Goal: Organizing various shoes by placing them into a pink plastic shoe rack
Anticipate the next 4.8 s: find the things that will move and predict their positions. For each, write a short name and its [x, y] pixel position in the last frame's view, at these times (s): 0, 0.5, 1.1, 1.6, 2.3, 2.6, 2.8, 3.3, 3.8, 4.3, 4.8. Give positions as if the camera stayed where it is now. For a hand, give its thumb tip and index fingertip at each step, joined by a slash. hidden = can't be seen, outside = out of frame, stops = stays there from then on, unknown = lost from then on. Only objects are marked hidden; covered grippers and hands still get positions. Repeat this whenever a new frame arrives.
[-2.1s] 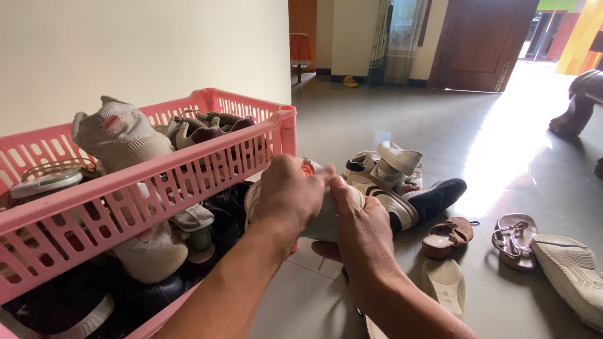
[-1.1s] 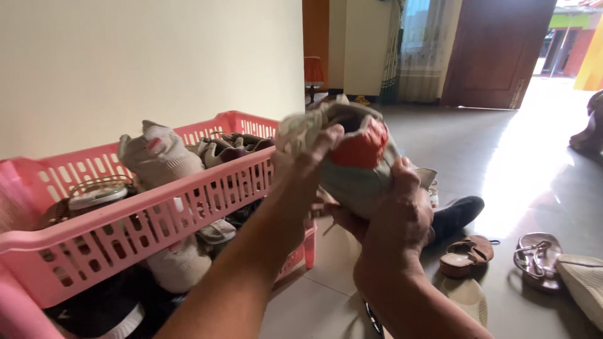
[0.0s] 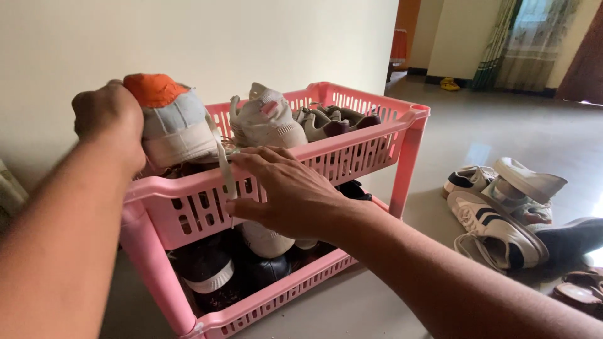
grey sneaker with orange heel: [171, 122] [169, 134] [184, 146] [168, 160] [170, 157] [175, 147] [175, 147] [175, 147] [175, 147] [175, 147] hidden
left hand: [158, 86]/[137, 94] [173, 136]/[124, 90] [184, 142]/[154, 131] [191, 137]/[184, 138] [191, 133]/[182, 133] [229, 98]/[225, 84] [274, 120]/[256, 99] [248, 129]/[246, 105] [289, 139]/[249, 112] [323, 146]/[283, 97] [416, 244]/[407, 203]
right hand: [228, 210]/[235, 157] [243, 217]/[235, 157] [252, 217]/[237, 157] [256, 216]/[235, 155] [257, 217]/[239, 150] [274, 210]/[238, 146] [332, 188]/[313, 136] [332, 188]/[328, 135] [329, 189]/[329, 133] [332, 196]/[330, 133] [425, 297]/[421, 258]

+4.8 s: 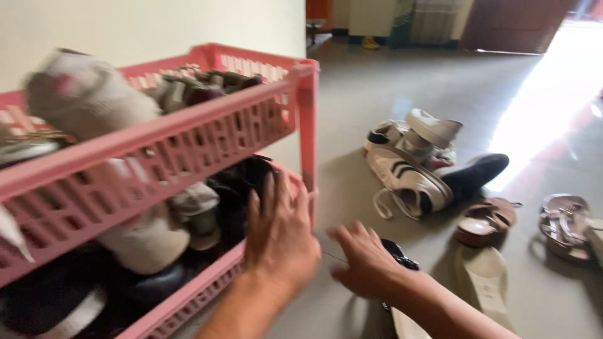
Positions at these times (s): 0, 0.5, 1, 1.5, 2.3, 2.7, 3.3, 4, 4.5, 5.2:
left hand: [313, 223]/[299, 177] outside/[364, 296] [356, 326]/[349, 308] [345, 320]/[343, 296] [346, 326]/[342, 289] [345, 330]/[340, 289] [345, 321]/[342, 291] [347, 331]/[341, 288] stops
right hand: [337, 275]/[331, 233] outside/[388, 282] [388, 338]/[387, 280] stops

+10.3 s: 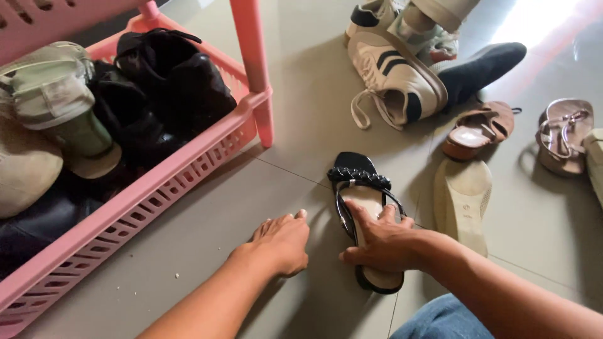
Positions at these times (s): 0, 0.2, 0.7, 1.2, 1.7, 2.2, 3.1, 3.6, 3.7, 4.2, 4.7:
left hand: [294, 254]/[297, 210] [294, 259]/[296, 212] [294, 260]/[294, 214] [290, 256]/[295, 216] [298, 264]/[295, 217] [296, 265]/[296, 215] [297, 256]/[296, 213] [295, 259]/[293, 217] [296, 260]/[294, 215] [290, 261]/[290, 252] [139, 107]/[142, 116]
right hand: [343, 260]/[347, 202] [342, 263]/[344, 203] [340, 263]/[343, 204] [340, 266]/[343, 205] [344, 266]/[347, 205] [343, 264]/[348, 204] [343, 262]/[346, 203] [341, 264]/[346, 205] [341, 263]/[345, 204] [343, 264]/[347, 208] [280, 208]/[276, 163]

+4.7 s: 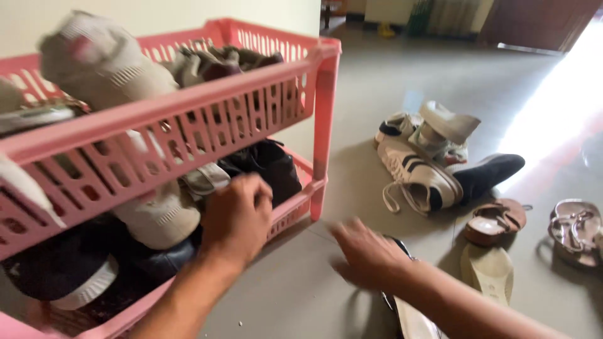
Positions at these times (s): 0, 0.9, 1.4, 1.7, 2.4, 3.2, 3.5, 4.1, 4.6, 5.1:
left hand: [266, 190]/[265, 195] [258, 68]/[247, 71] [255, 71]/[249, 74] [245, 70]/[241, 74] [257, 62]/[263, 66] [256, 69]/[260, 74] [260, 66]/[262, 71] [260, 64]/[259, 75] [260, 64]/[258, 74] [260, 69]/[257, 76]
right hand: [336, 265]/[332, 230] [289, 130]/[268, 60] [269, 122]/[262, 62] [268, 134]/[259, 66] [263, 135]/[256, 62] [260, 137]/[248, 65] stops

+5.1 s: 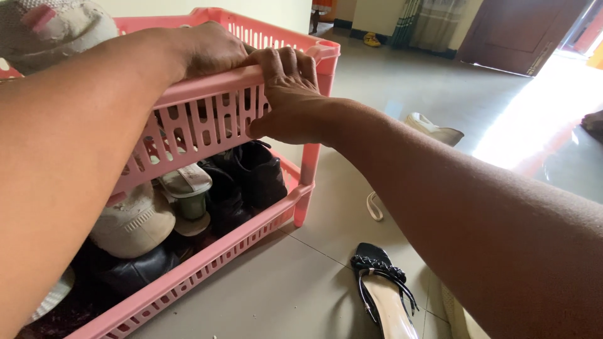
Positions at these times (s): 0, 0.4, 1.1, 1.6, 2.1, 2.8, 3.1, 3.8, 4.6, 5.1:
left hand: [256, 66]/[251, 73] [257, 62]/[249, 70] [241, 65]/[240, 75] [247, 59]/[252, 64] [248, 62]/[252, 68] [253, 68]/[242, 72] [246, 64]/[243, 71] [240, 66]/[235, 71] [223, 66]/[219, 71] [193, 21]/[190, 26]

